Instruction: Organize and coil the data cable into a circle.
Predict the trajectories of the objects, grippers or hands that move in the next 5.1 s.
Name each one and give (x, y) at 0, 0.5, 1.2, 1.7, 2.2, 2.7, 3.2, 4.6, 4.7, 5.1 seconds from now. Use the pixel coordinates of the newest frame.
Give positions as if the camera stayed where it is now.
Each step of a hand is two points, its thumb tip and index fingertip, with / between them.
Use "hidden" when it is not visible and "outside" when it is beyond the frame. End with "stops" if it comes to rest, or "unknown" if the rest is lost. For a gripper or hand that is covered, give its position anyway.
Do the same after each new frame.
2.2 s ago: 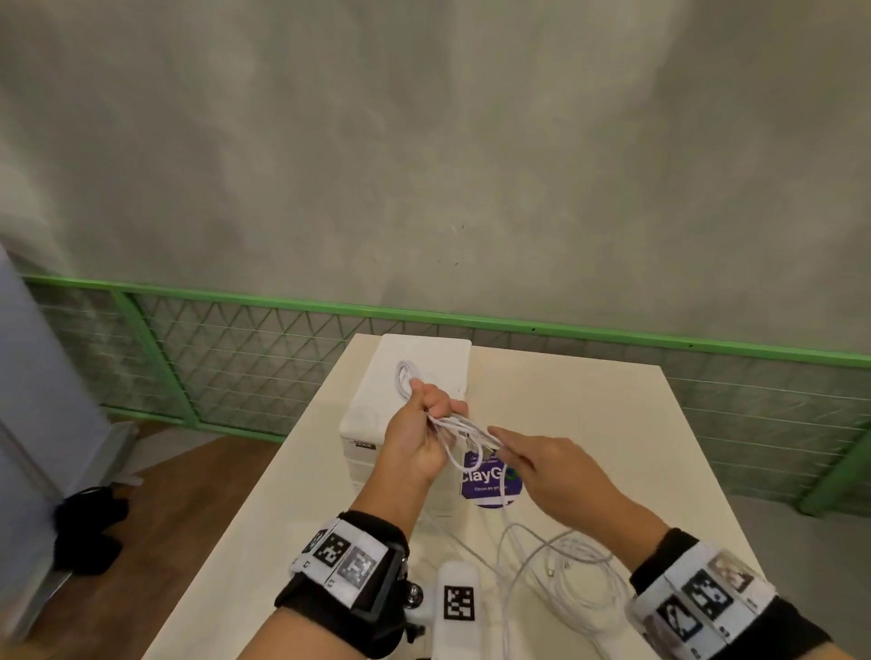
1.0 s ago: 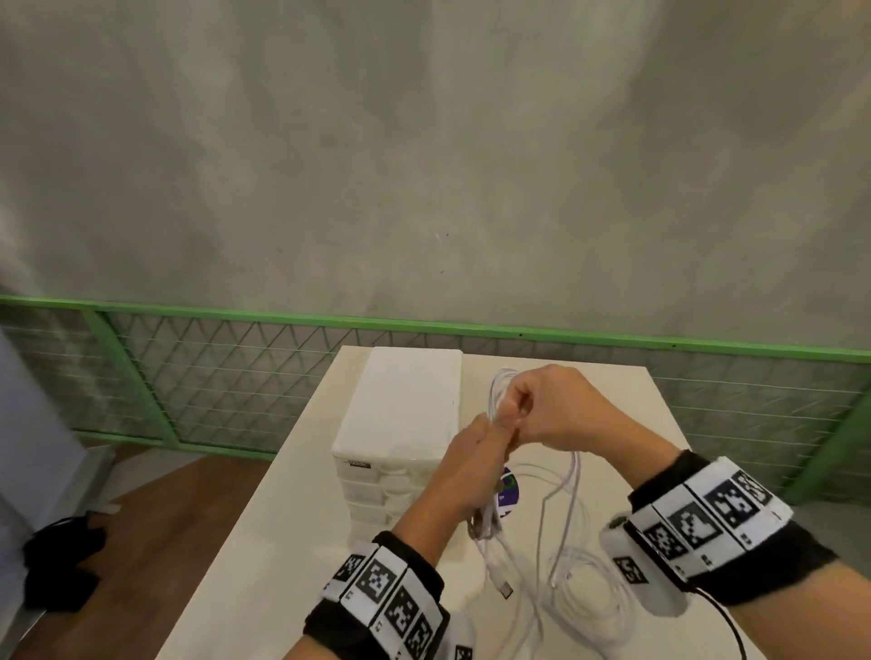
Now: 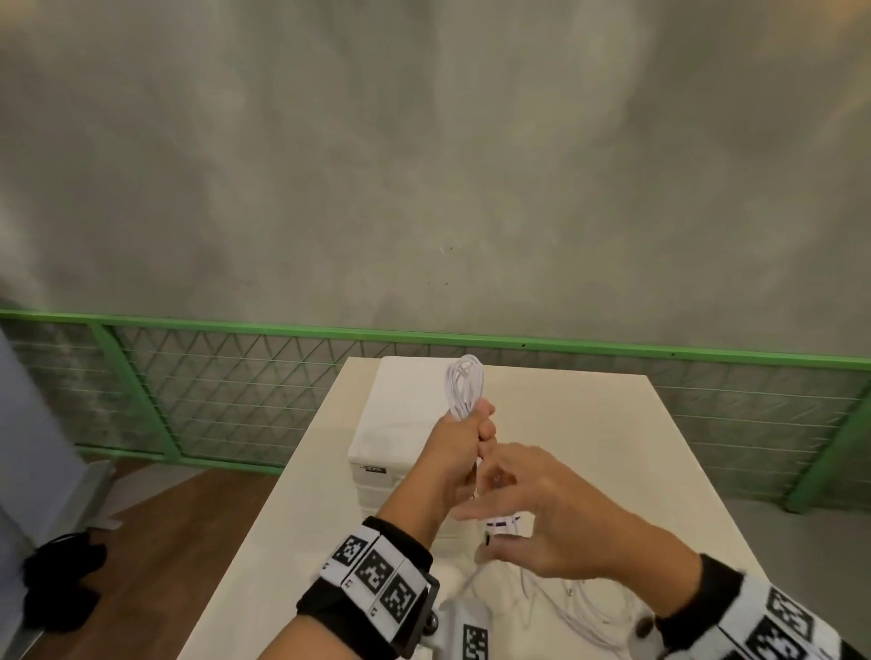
white data cable: (470, 433) (482, 427) (489, 427) (476, 430) (480, 435) (464, 436) (339, 378) (450, 428) (452, 435) (483, 485)
left hand: (482, 397)/(497, 413) (450, 358)/(502, 397) (511, 400)/(521, 417) (494, 401)/(508, 418) (495, 408)/(513, 417) (470, 397)/(495, 414) (331, 346)/(343, 352) (422, 355)/(479, 405) (422, 357)/(489, 421) (512, 512)/(494, 492)
right hand: (473, 545)/(448, 519) (478, 446)/(475, 440) (501, 398)/(488, 399) (516, 356)/(497, 354) (519, 363)/(503, 374) (470, 415)/(457, 400) (628, 463)/(625, 442) (438, 441)/(442, 439) (444, 443)/(458, 437) (483, 423)/(486, 405)

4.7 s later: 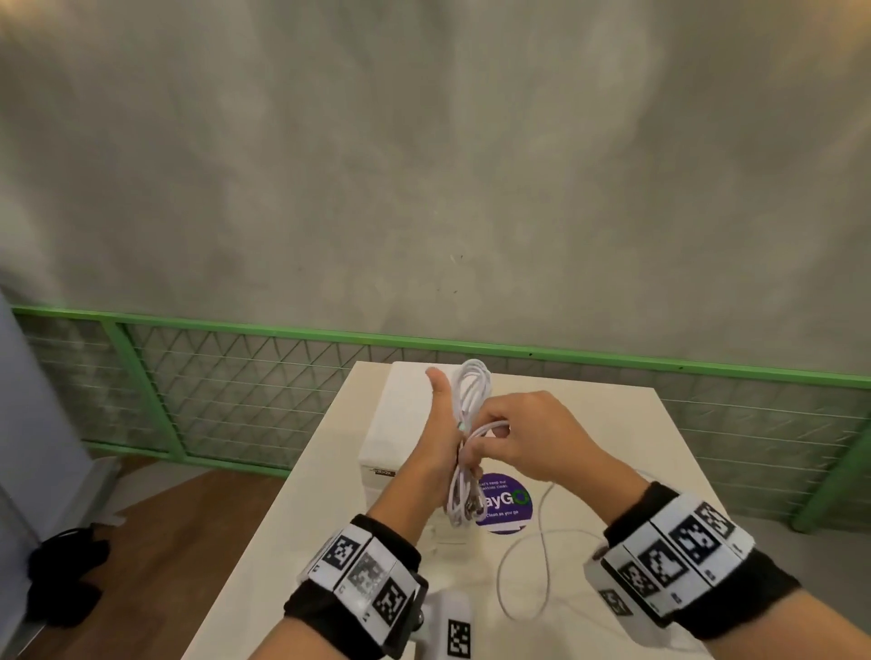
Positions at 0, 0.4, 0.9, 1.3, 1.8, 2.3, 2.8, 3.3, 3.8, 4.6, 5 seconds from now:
white data cable: (465, 441) (493, 492) (481, 478) (486, 473) (466, 458) (331, 374) (451, 422) (476, 458) (504, 467) (413, 419) (474, 457)
left hand: (437, 363)/(502, 428) (522, 519)/(504, 498) (507, 460)/(510, 464) (498, 443)/(512, 470) (474, 424)/(492, 444) (330, 348)/(339, 353) (467, 389)/(486, 403) (513, 437)/(521, 447) (536, 443)/(543, 462) (404, 367)/(426, 394) (456, 383)/(506, 421)
right hand: (457, 448)/(471, 443) (496, 430)/(498, 412) (534, 403)/(530, 415) (503, 423)/(512, 393) (465, 431)/(478, 407) (636, 513)/(639, 493) (463, 393)/(469, 357) (481, 394)/(458, 395) (498, 404)/(478, 364) (464, 537)/(474, 532) (464, 466)/(466, 452)

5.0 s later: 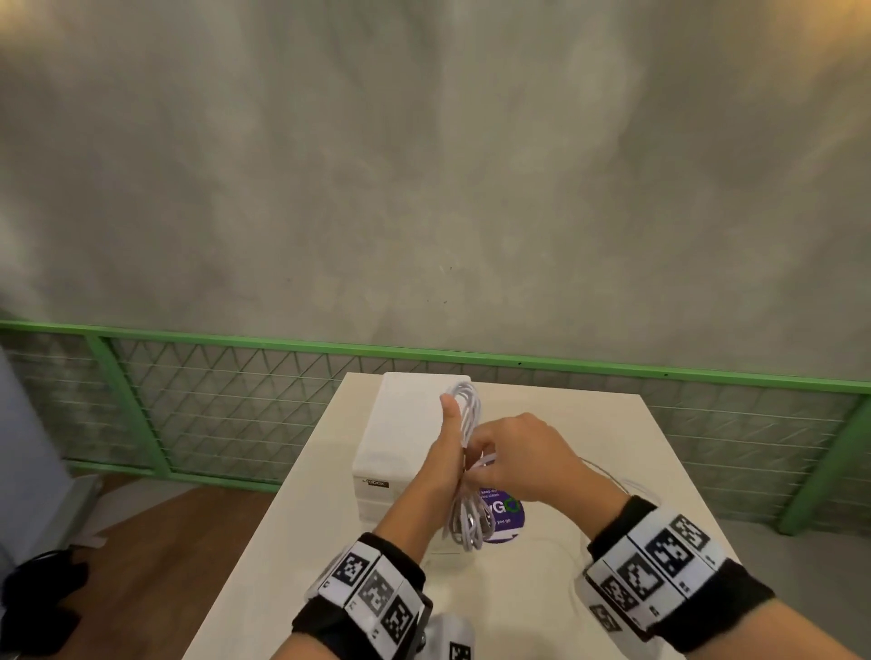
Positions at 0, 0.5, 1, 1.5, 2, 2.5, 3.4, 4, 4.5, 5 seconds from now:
white data cable: (467, 465) (489, 516) (473, 504) (468, 444) (448, 435) (463, 441) (462, 428) (453, 422) (430, 430) (417, 418)
left hand: (448, 392)/(498, 429) (513, 541)/(511, 524) (497, 497)/(500, 514) (482, 427)/(501, 436) (467, 411)/(483, 409) (469, 410)/(496, 413) (481, 403)/(499, 417) (467, 410)/(485, 419) (436, 399)/(440, 410) (420, 393)/(425, 399)
right hand: (457, 474)/(459, 460) (506, 459)/(491, 443) (544, 403)/(547, 414) (499, 431)/(486, 428) (454, 446)/(483, 388) (452, 481)/(472, 494) (458, 413)/(476, 398) (463, 459)/(469, 455) (516, 471)/(507, 491) (519, 461)/(514, 485)

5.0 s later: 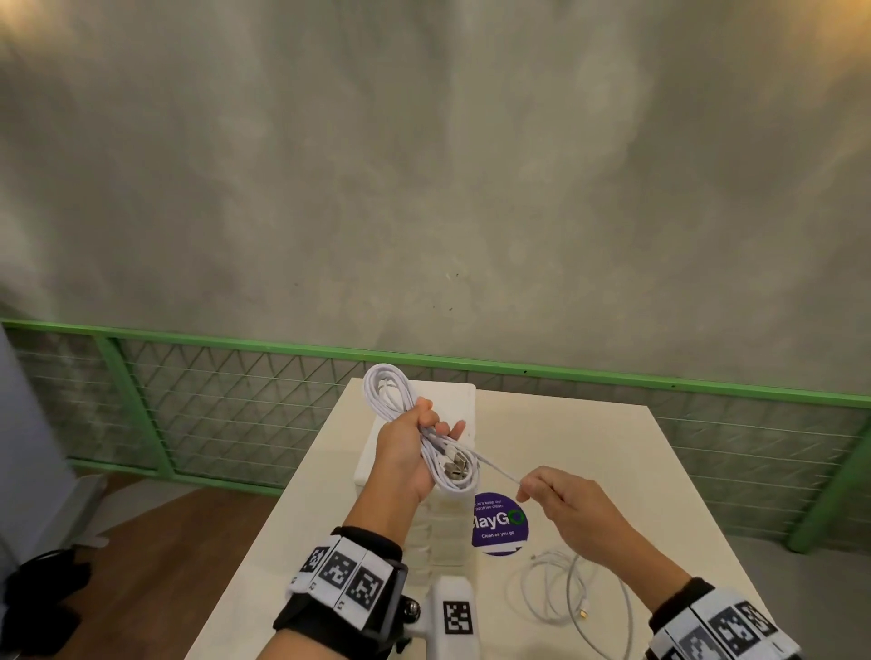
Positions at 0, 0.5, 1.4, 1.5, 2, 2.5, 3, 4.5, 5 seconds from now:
white data cable: (421, 429) (337, 390) (398, 401) (406, 402) (417, 424) (479, 498) (477, 504) (406, 439) (368, 428)
left hand: (424, 403)/(429, 410) (344, 367)/(344, 374) (403, 372)/(426, 384) (412, 372)/(436, 393) (423, 394)/(428, 401) (485, 408)/(527, 479) (481, 542)/(465, 505) (423, 409)/(433, 411) (382, 398)/(388, 411)
right hand: (524, 475)/(519, 499) (645, 507)/(656, 503) (509, 444)/(495, 432) (509, 446)/(496, 435) (457, 587)/(483, 585) (456, 523)/(482, 505) (535, 475)/(548, 475) (515, 531)/(507, 458) (597, 545)/(595, 455)

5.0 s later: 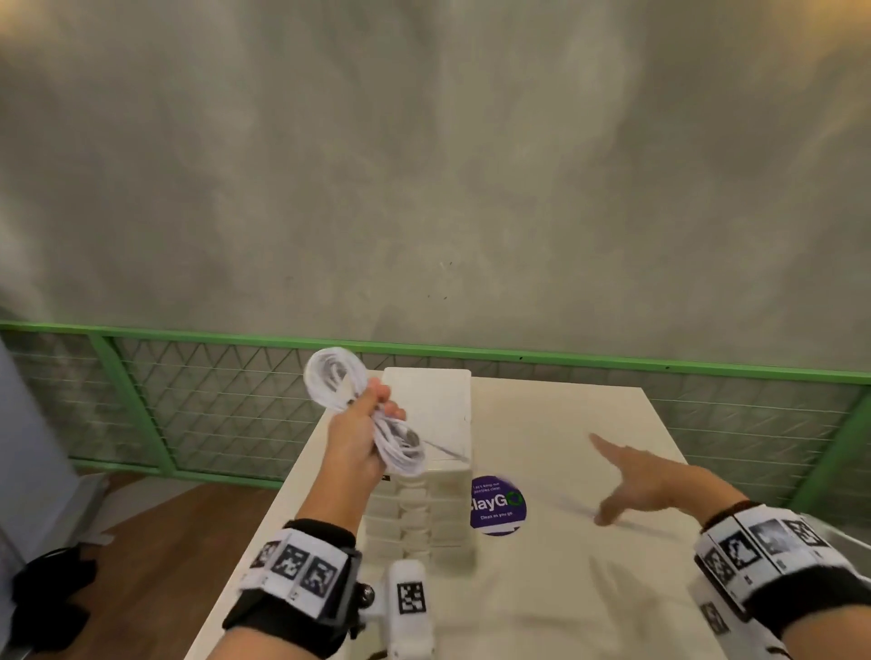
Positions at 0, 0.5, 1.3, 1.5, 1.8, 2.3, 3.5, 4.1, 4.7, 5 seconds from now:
white data cable: (365, 412) (454, 434) (450, 420) (414, 413) (409, 411) (450, 445) (485, 487) (442, 430) (449, 439) (395, 419)
left hand: (377, 382)/(383, 394) (471, 401)/(493, 417) (469, 398)/(486, 426) (424, 382)/(438, 398) (412, 377)/(419, 398) (471, 406)/(475, 443) (513, 506)/(488, 515) (458, 399)/(473, 424) (481, 413)/(478, 436) (414, 393)/(422, 409)
right hand: (590, 518)/(588, 433) (443, 491)/(461, 496) (448, 466)/(452, 448) (481, 483)/(484, 478) (506, 527)/(516, 525) (448, 508)/(463, 501) (557, 383)/(579, 394) (480, 458)/(463, 429) (474, 459)/(458, 428) (496, 473)/(477, 467)

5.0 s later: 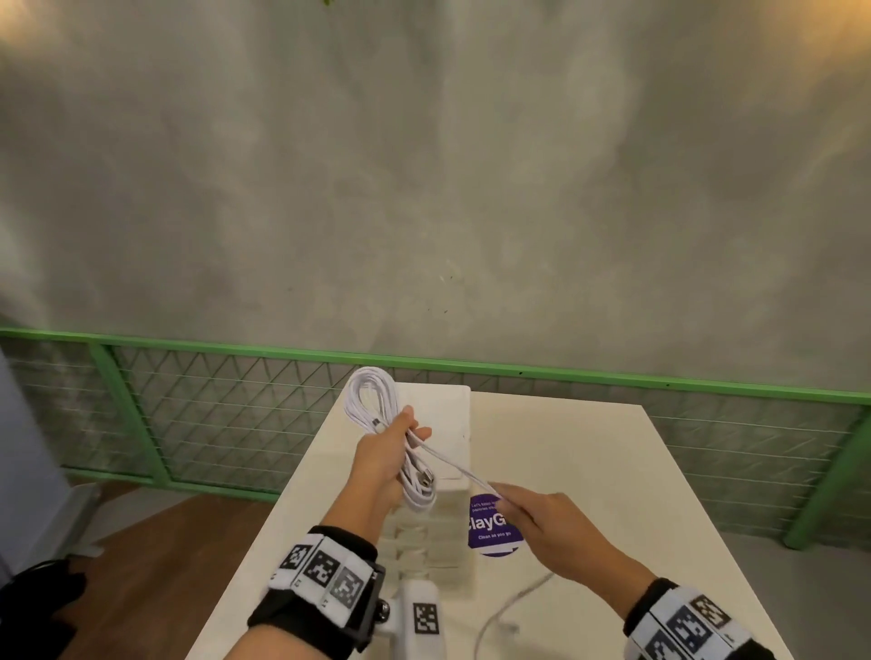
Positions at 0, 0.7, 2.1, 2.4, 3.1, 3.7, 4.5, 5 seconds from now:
white data cable: (393, 437) (390, 413) (512, 540) (486, 469) (455, 466) (481, 516) (524, 538) (490, 459)
left hand: (413, 411)/(421, 427) (401, 381)/(404, 398) (528, 579)/(521, 568) (506, 498)/(494, 452) (480, 450)/(468, 473) (541, 520)/(515, 510) (537, 572)/(534, 572) (518, 497)/(481, 427)
right hand: (495, 495)/(476, 487) (459, 548)/(475, 456) (507, 448)/(507, 450) (528, 472)/(535, 495) (493, 510)/(509, 533) (491, 454)/(489, 489) (505, 467)/(502, 467) (500, 477)/(520, 526)

